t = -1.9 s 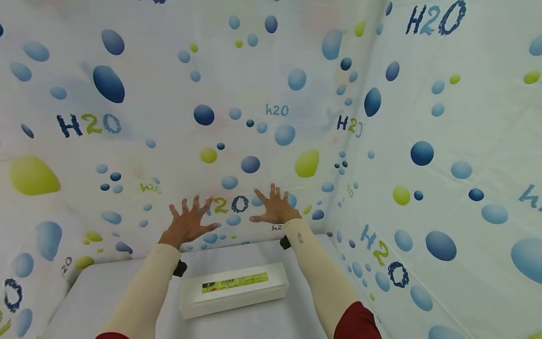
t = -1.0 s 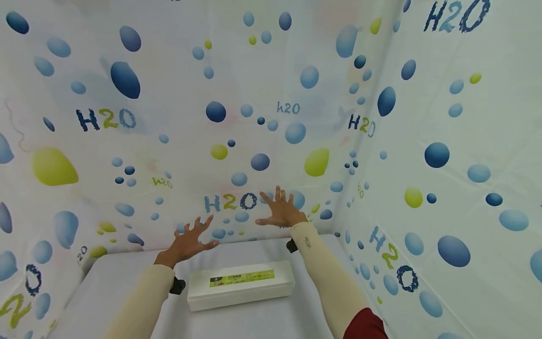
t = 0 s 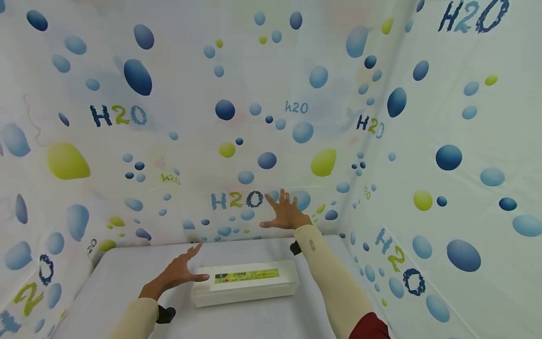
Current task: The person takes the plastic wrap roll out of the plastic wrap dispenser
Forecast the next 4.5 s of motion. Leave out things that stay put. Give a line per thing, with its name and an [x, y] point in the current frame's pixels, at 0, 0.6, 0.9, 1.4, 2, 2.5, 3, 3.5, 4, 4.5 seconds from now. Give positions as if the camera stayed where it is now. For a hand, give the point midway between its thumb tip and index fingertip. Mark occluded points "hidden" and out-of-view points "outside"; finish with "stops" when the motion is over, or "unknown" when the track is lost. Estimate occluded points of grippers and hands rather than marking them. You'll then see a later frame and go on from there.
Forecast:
left hand: [198, 260] [190, 284] [192, 287] [195, 291] stops

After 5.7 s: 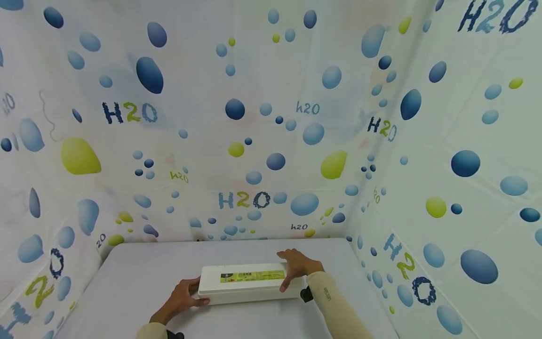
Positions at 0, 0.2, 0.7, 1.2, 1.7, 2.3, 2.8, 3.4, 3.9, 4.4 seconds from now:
white dispenser lid with yellow-green label: [252, 277] [252, 277] [252, 277] [252, 277] [253, 277] [253, 276] [253, 276] [253, 276] [254, 271] [256, 266]

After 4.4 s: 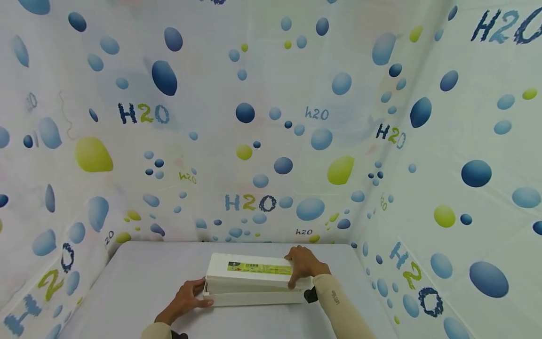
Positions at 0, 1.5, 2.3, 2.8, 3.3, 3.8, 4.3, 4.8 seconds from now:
white dispenser lid with yellow-green label: [260, 269] [269, 261] [275, 258] [282, 255] [286, 256] [293, 256] [299, 255] [303, 255]
right hand: [280, 273] [289, 267] [293, 265] [299, 264] [303, 266] [309, 267] [314, 268] [319, 272]

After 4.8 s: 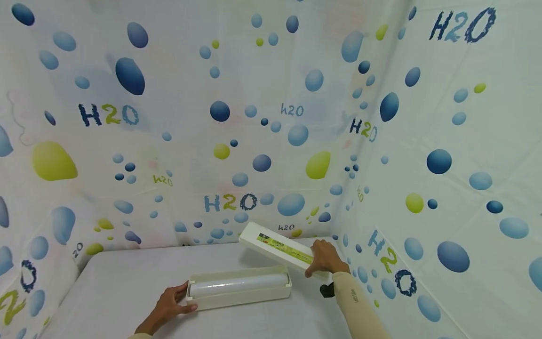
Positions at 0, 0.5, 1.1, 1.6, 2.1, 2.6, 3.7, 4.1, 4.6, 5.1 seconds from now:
white dispenser lid with yellow-green label: [286, 250] [290, 252] [297, 253] [300, 254] [303, 255] [307, 258] [313, 259] [315, 259] [317, 261] [318, 263]
right hand: [302, 265] [305, 268] [311, 268] [314, 270] [318, 271] [322, 274] [326, 278] [328, 278] [329, 281] [331, 282]

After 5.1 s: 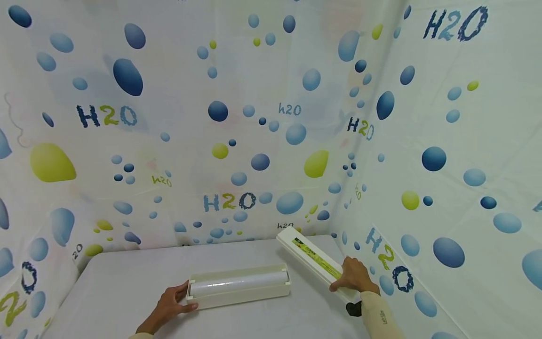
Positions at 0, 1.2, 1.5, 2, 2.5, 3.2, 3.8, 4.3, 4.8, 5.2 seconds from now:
white dispenser lid with yellow-green label: [317, 261] [319, 263] [321, 263] [322, 265] [322, 267] [325, 271] [326, 275] [327, 277] [328, 281] [328, 283]
right hand: [329, 279] [332, 282] [334, 283] [335, 285] [335, 287] [336, 291] [337, 296] [338, 301] [338, 303] [339, 307]

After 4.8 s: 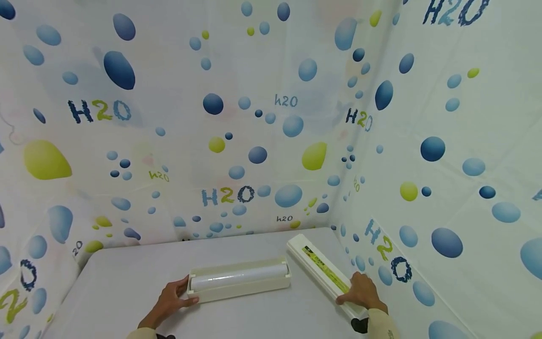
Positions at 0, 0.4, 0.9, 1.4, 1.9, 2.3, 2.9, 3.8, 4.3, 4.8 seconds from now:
right hand: [337, 294] [338, 298] [339, 301] [339, 304] [339, 304] [338, 304] [337, 305] [335, 307] [336, 304] [329, 268]

